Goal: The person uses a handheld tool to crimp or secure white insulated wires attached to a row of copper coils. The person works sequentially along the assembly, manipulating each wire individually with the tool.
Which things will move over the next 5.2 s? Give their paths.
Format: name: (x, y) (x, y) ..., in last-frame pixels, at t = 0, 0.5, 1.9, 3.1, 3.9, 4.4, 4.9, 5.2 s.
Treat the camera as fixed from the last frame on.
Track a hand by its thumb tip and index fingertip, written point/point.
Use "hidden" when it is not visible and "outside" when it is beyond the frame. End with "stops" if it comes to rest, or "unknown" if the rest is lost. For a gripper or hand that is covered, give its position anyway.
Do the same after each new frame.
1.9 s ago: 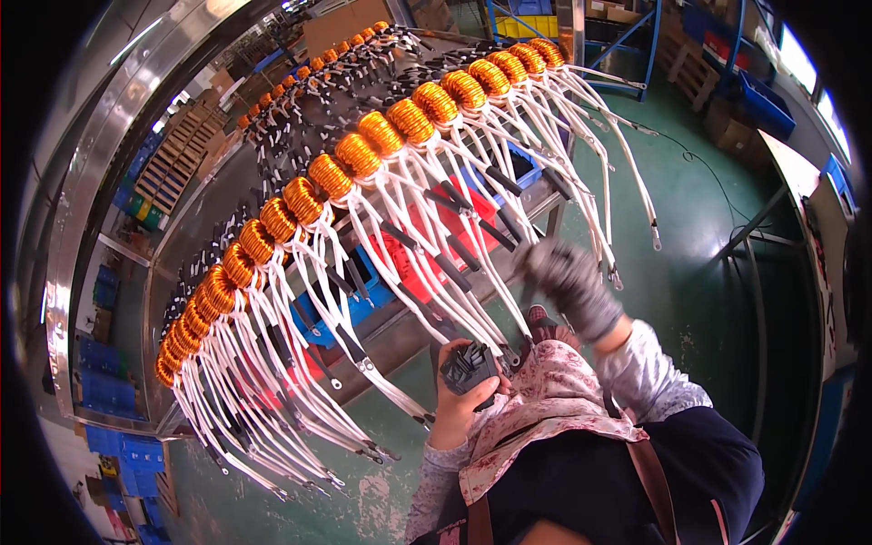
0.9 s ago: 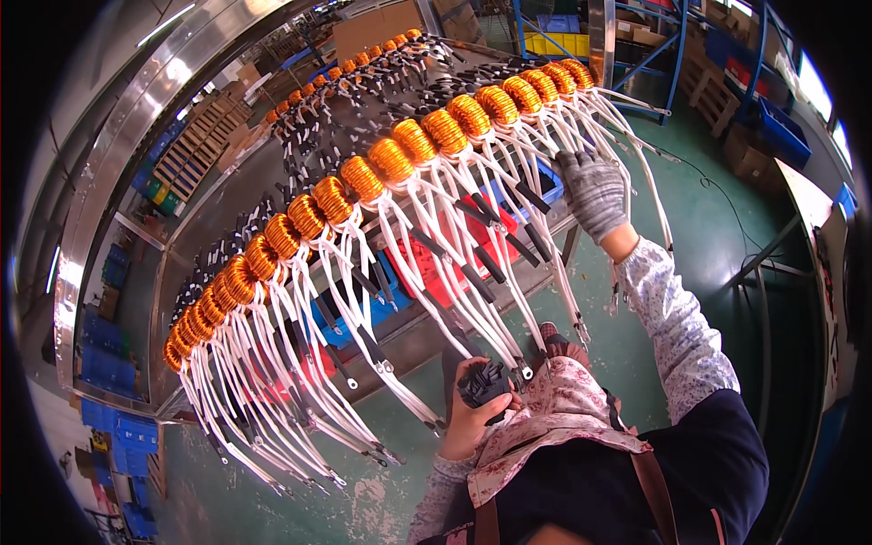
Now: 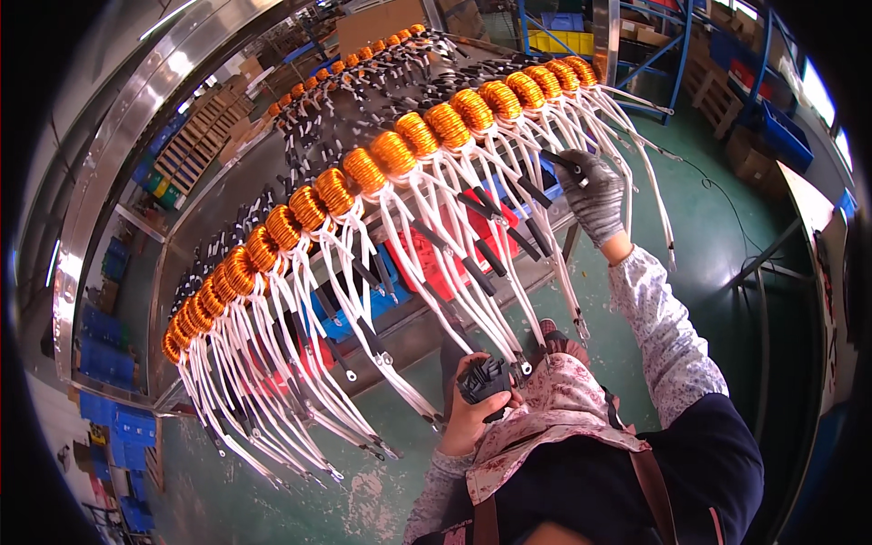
black sleeve: hidden hidden (613, 221) (583, 199) stops
right hand: (561, 169)/(567, 155) (564, 178)/(573, 155) (622, 216)/(603, 228) (569, 208)/(564, 227) (518, 375)/(517, 349) (512, 377)/(503, 357) (518, 371)/(505, 352) (514, 368)/(503, 349)

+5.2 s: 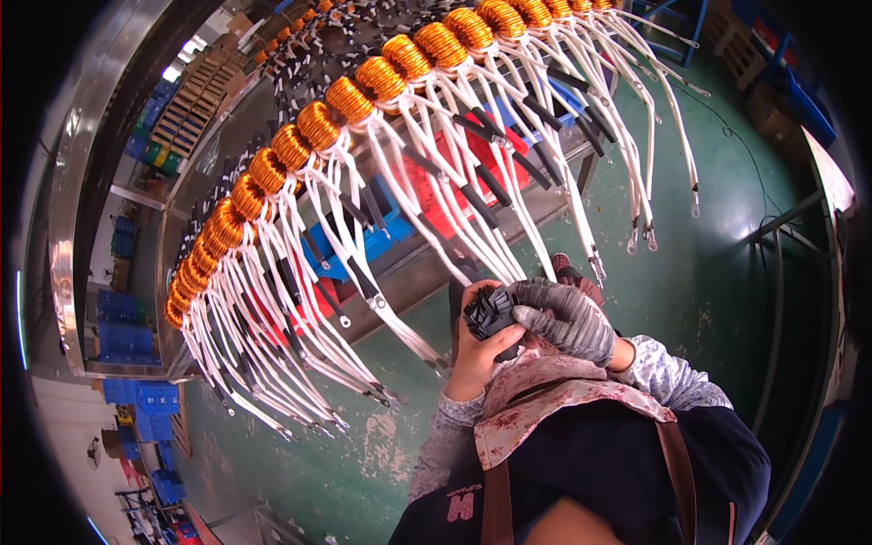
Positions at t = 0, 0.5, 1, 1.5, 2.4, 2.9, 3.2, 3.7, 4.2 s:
bundle of black sleeves: (490, 313) (492, 311) (494, 319) (496, 318) (508, 315) (512, 315) (505, 312) (508, 299) (502, 318)
black sleeve: hidden (560, 231) (637, 130) (609, 108) (583, 78) stops
left hand: (519, 328)/(498, 288) (518, 326)/(499, 284) (520, 334)/(503, 292) (524, 335)/(506, 294) (532, 333)/(518, 294) (534, 332)/(520, 291) (530, 331)/(511, 287) (538, 319)/(515, 271) (532, 332)/(516, 296)
right hand: (521, 311)/(509, 290) (556, 262)/(544, 236) (637, 148)/(619, 138) (608, 119)/(609, 106) (580, 86)/(579, 67) (586, 92)/(590, 79) (606, 98)/(611, 78) (545, 296)/(535, 267) (651, 106)/(647, 97)

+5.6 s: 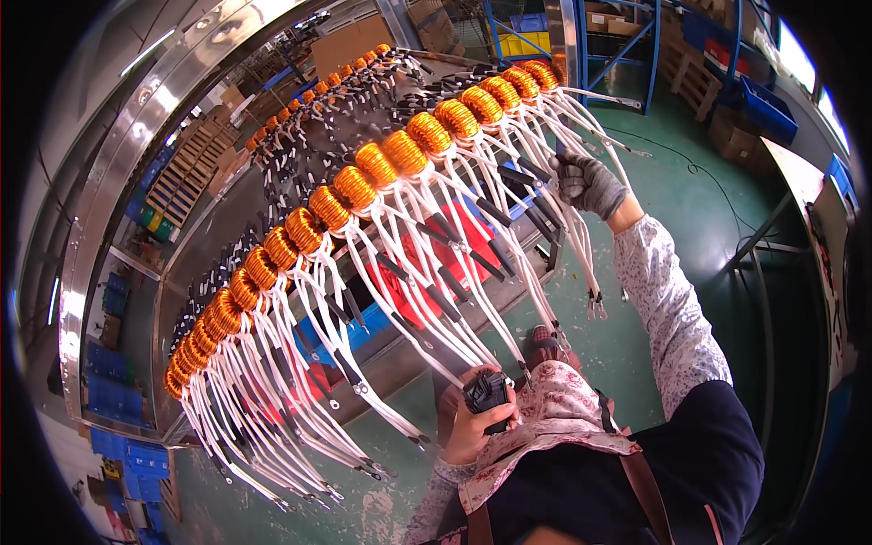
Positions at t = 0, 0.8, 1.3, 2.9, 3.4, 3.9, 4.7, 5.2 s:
black sleeve: hidden hidden hidden (553, 301) (552, 242) (578, 238) (571, 237) (581, 225)
left hand: (511, 407)/(497, 374) (510, 410)/(497, 372) (503, 402)/(487, 363) (498, 399)/(477, 366) (506, 401)/(489, 368) stops
right hand: (564, 148)/(557, 163) (570, 154)/(565, 166) (514, 385)/(513, 357) (554, 319)/(546, 313) (554, 250)/(546, 248) (571, 249)/(574, 239) (565, 234)/(559, 247) (589, 226)/(577, 225)

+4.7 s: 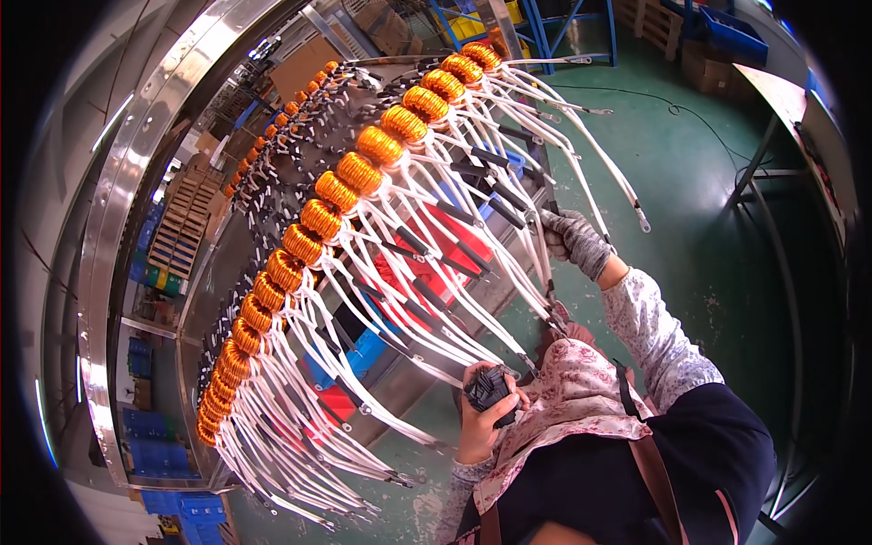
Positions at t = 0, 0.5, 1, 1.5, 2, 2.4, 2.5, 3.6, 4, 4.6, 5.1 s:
black sleeve: (548, 215) (554, 201) (557, 195) (542, 187) (534, 177) (534, 160) (532, 159) (527, 185) hidden hidden hidden
right hand: (543, 212)/(540, 227) (565, 199)/(553, 201) (567, 193)/(555, 201) (545, 179)/(542, 187) (552, 172)/(541, 182) (542, 162)/(533, 180) (545, 163)/(535, 183) (509, 387)/(505, 360) (497, 396)/(495, 380) (589, 169)/(579, 168) (583, 183)/(574, 179)

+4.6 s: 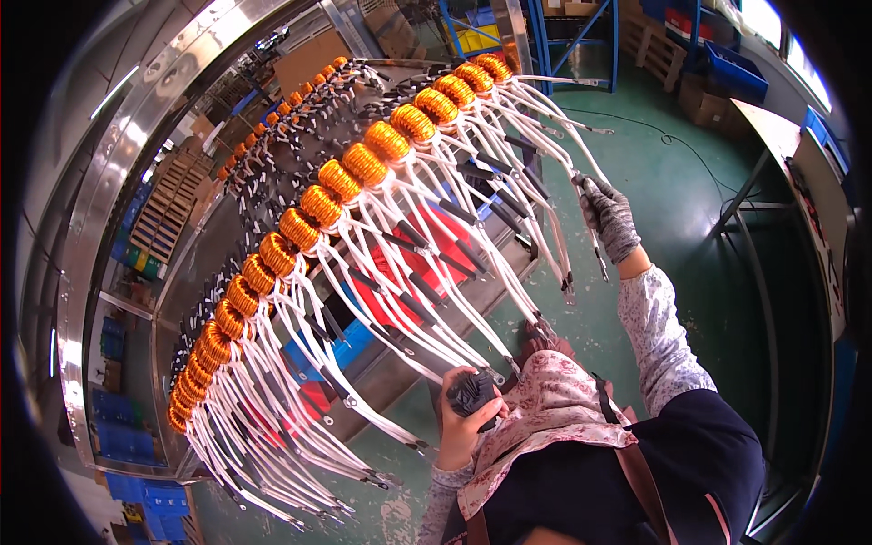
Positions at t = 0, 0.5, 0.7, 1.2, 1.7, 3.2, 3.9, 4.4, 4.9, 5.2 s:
black sleeve: (579, 181) (572, 195) (574, 176) (581, 164) (558, 159) (562, 183) (573, 191) (572, 185) (579, 183) (566, 186)
right hand: (584, 184)/(574, 182) (577, 197)/(568, 194) (575, 175)/(576, 179) (579, 166)/(580, 163) (554, 170)/(563, 157) (566, 181)/(561, 187) (580, 187)/(568, 192) (583, 177)/(567, 187) (589, 170)/(572, 184) (572, 170)/(561, 188)

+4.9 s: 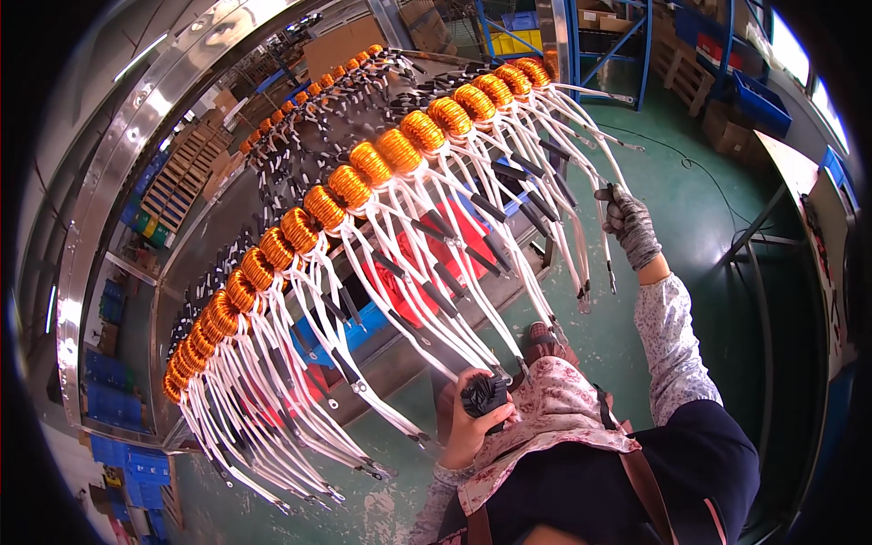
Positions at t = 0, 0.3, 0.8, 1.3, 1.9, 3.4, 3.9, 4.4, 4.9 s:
black sleeve: (604, 195) (591, 196) (584, 178) (579, 181) (566, 173) hidden hidden hidden hidden
left hand: (511, 407)/(492, 379) (511, 407)/(493, 379) (507, 409)/(489, 380) (508, 407)/(490, 379) (512, 408)/(495, 379) (508, 399)/(486, 367) (503, 401)/(481, 368) stops
right hand: (615, 184)/(597, 195) (599, 181)/(586, 197) (592, 175)/(584, 188) (584, 173)/(581, 185) (580, 167)/(573, 177) (508, 389)/(504, 368) stops

